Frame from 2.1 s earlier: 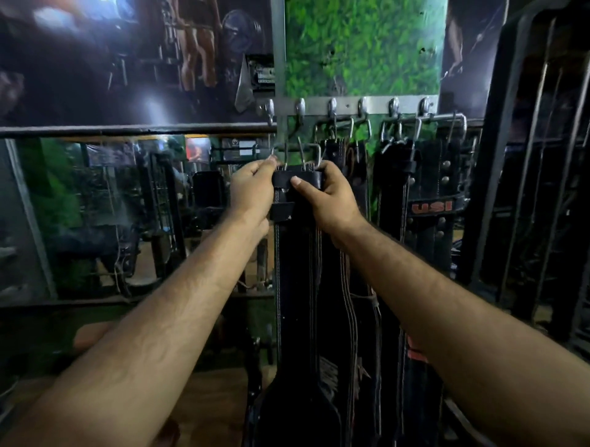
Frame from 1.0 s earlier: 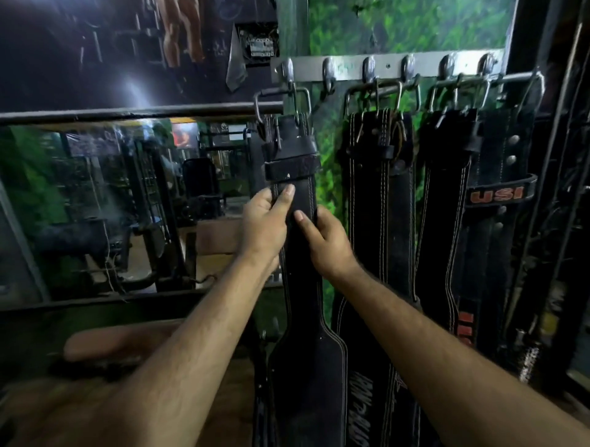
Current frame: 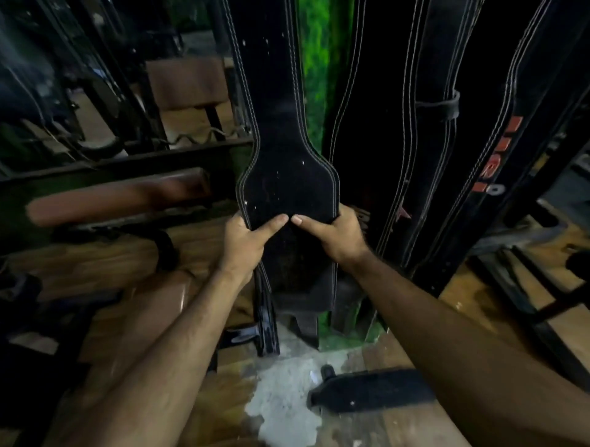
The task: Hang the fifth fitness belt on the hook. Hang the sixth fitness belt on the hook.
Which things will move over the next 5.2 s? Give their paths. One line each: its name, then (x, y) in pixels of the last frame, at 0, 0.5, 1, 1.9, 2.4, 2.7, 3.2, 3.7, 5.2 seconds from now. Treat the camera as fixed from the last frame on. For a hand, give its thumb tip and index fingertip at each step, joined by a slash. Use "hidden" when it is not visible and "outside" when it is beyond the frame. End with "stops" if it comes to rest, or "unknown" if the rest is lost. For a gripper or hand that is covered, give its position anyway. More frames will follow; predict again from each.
black leather weightlifting belt: (289, 189) (305, 293) (333, 269) stops
black leather weightlifting belt: (373, 390) (373, 390) (373, 390) (405, 385) (410, 389) (421, 385) (459, 375) (548, 408) (409, 422)
left hand: (283, 221)/(278, 209) (304, 310)/(297, 300) (362, 389)/(357, 402) (411, 390)/(400, 379) (417, 382)/(398, 375) (432, 374)/(409, 369) (458, 332)/(456, 339) (554, 290)/(574, 301) (510, 90)/(455, 60)
right hand: (297, 221)/(302, 204) (311, 314)/(316, 302) (394, 382)/(388, 396) (421, 393)/(417, 402) (433, 395)/(424, 398) (457, 385)/(442, 390) (504, 352)/(487, 359) outside/(572, 324) (502, 263)/(467, 258)

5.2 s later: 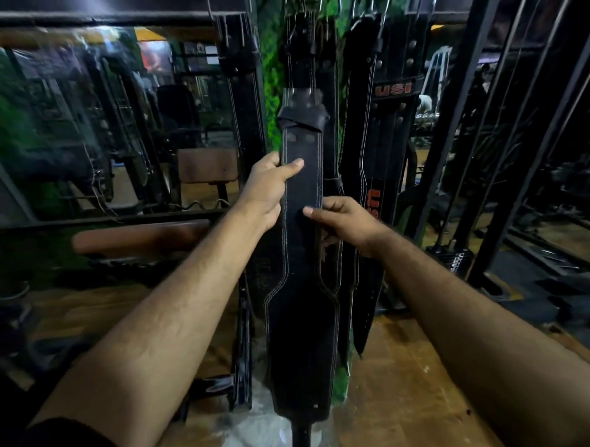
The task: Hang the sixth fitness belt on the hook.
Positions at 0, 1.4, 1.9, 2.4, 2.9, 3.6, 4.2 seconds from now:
black leather weightlifting belt: (301, 318) (342, 272) (347, 255) (331, 269) (325, 267) (341, 256) (346, 270)
left hand: (303, 169)/(299, 161) (324, 71)/(313, 67) (327, 38)/(316, 33) (310, 90)/(308, 83) (320, 128)/(313, 128) (346, 172)/(346, 165) (354, 228)/(330, 244)
right hand: (304, 212)/(309, 222) (315, 213)/(312, 204) (315, 158)/(319, 157) (308, 166)/(322, 188) (331, 79)/(322, 99) (351, 96)/(347, 117) (364, 100)/(360, 120)

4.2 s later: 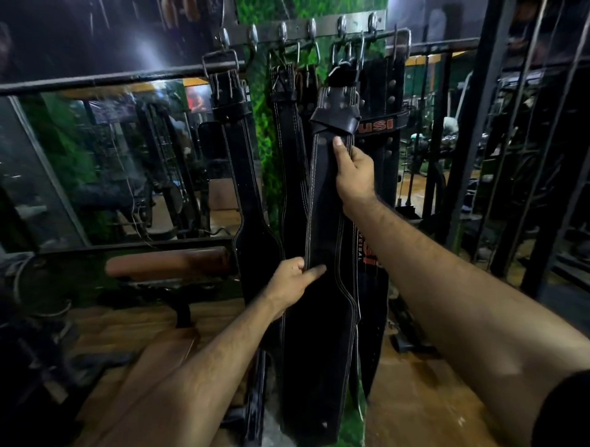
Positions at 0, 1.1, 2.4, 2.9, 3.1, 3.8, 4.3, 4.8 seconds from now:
black leather weightlifting belt: (321, 309) (281, 266) (274, 234) (269, 239) (268, 244) (281, 275) (289, 299) (288, 318)
left hand: (331, 265)/(313, 279) (252, 87)/(254, 82) (247, 47)/(250, 69) (255, 112)/(258, 112) (261, 147)/(262, 161) (274, 284)/(271, 275) (284, 303)/(277, 298) (287, 325)/(274, 325)
right hand: (334, 142)/(330, 160) (266, 94)/(276, 116) (257, 54)/(267, 77) (264, 121)/(272, 110) (268, 151)/(276, 166) (285, 298)/(296, 289) (289, 309)/(304, 301) (287, 325)/(307, 318)

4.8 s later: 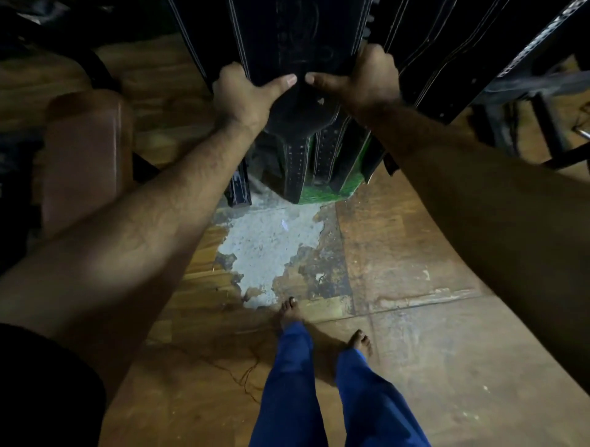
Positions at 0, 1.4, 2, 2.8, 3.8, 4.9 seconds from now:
black leather weightlifting belt: (297, 55) (294, 65) (294, 65) outside outside outside
left hand: (295, 72)/(263, 74) (287, 159)/(289, 168) (341, 138)/(332, 137) unknown
right hand: (303, 71)/(335, 54) (316, 168)/(323, 177) (415, 148)/(411, 165) unknown

